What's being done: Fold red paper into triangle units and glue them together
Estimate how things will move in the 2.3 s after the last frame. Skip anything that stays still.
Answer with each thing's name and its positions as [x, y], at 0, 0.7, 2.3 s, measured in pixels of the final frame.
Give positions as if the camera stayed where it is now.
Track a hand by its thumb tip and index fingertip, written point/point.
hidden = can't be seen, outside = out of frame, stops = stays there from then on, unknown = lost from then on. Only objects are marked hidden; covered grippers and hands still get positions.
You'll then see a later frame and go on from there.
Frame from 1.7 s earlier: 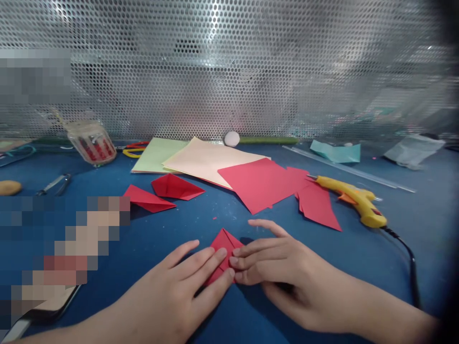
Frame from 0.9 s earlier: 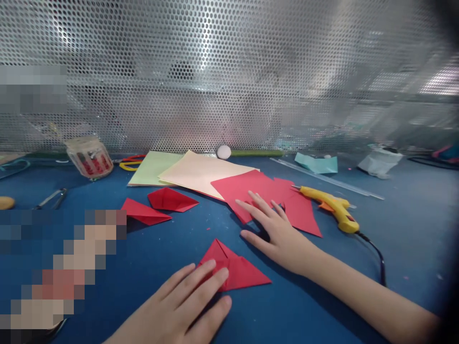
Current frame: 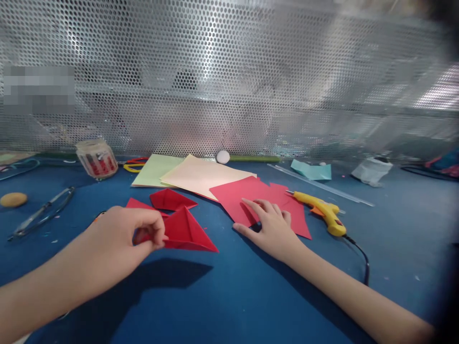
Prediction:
folded red paper triangle unit: hidden [157, 207] [171, 210]
red square paper sheet: [246, 198] [249, 194] [226, 261]
right hand: [241, 218]/[244, 203] [248, 211]/[251, 202] [245, 292]/[225, 280]

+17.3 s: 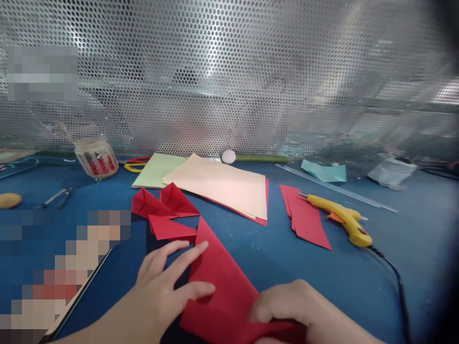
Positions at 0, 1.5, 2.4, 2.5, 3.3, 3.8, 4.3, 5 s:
folded red paper triangle unit: [169, 229] [169, 229] [169, 229] [169, 229] [169, 229] [162, 226] [155, 217] [155, 217]
red square paper sheet: [222, 291] [237, 293] [238, 295] [237, 296] [233, 295] [233, 296] [230, 288] [228, 292]
left hand: [199, 314]/[210, 290] [189, 334]/[247, 334] outside/[246, 338] outside/[235, 334] [194, 313]/[218, 273] [195, 298]/[202, 246] [188, 294]/[221, 277] [185, 309]/[222, 285]

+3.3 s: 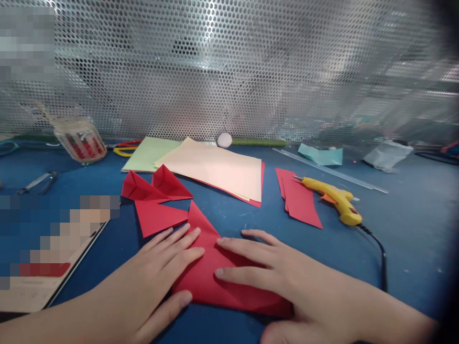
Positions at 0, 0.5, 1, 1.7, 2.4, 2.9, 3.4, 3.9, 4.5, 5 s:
folded red paper triangle unit: [158, 218] [150, 209] [144, 200] stops
left hand: [184, 290]/[208, 253] [185, 276]/[193, 228] [178, 273]/[211, 256] [175, 287]/[212, 263] [189, 294]/[205, 242] [191, 289]/[212, 247] [191, 290]/[216, 253] [190, 289]/[216, 251] [186, 292]/[215, 251] [199, 291]/[215, 248]
right hand: outside/[214, 278] [260, 314]/[213, 286] [244, 306]/[209, 283] [255, 290]/[215, 274] [245, 311]/[206, 266] [238, 291]/[205, 274] [246, 294]/[205, 280] [263, 294]/[206, 312] [246, 306]/[192, 310] [261, 290]/[225, 312]

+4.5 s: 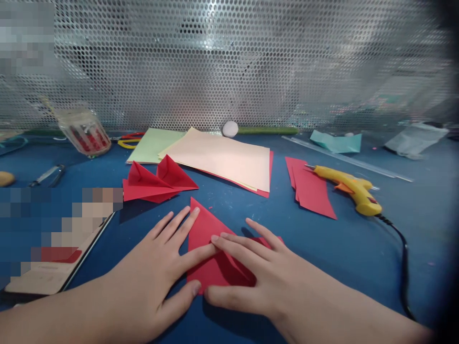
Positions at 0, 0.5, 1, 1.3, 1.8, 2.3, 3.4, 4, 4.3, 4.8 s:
red square paper sheet: [224, 260] [224, 259] [227, 260] [229, 260] [229, 261] [229, 259] [229, 260] [229, 260] [227, 259] [264, 278]
left hand: [193, 280]/[221, 241] [205, 279]/[221, 237] [190, 274]/[226, 244] [191, 274]/[228, 245] [188, 274]/[225, 247] [194, 281]/[227, 245] [173, 283]/[226, 247] [172, 279]/[218, 233] [172, 280]/[209, 226] [173, 292]/[194, 220]
right hand: [253, 294]/[199, 297] [268, 279]/[232, 299] [300, 278]/[284, 305] [315, 272]/[303, 299] [310, 268]/[319, 304] [288, 278]/[250, 291] [283, 288]/[291, 315] [290, 245]/[282, 272] [245, 288]/[223, 228] [265, 229]/[264, 228]

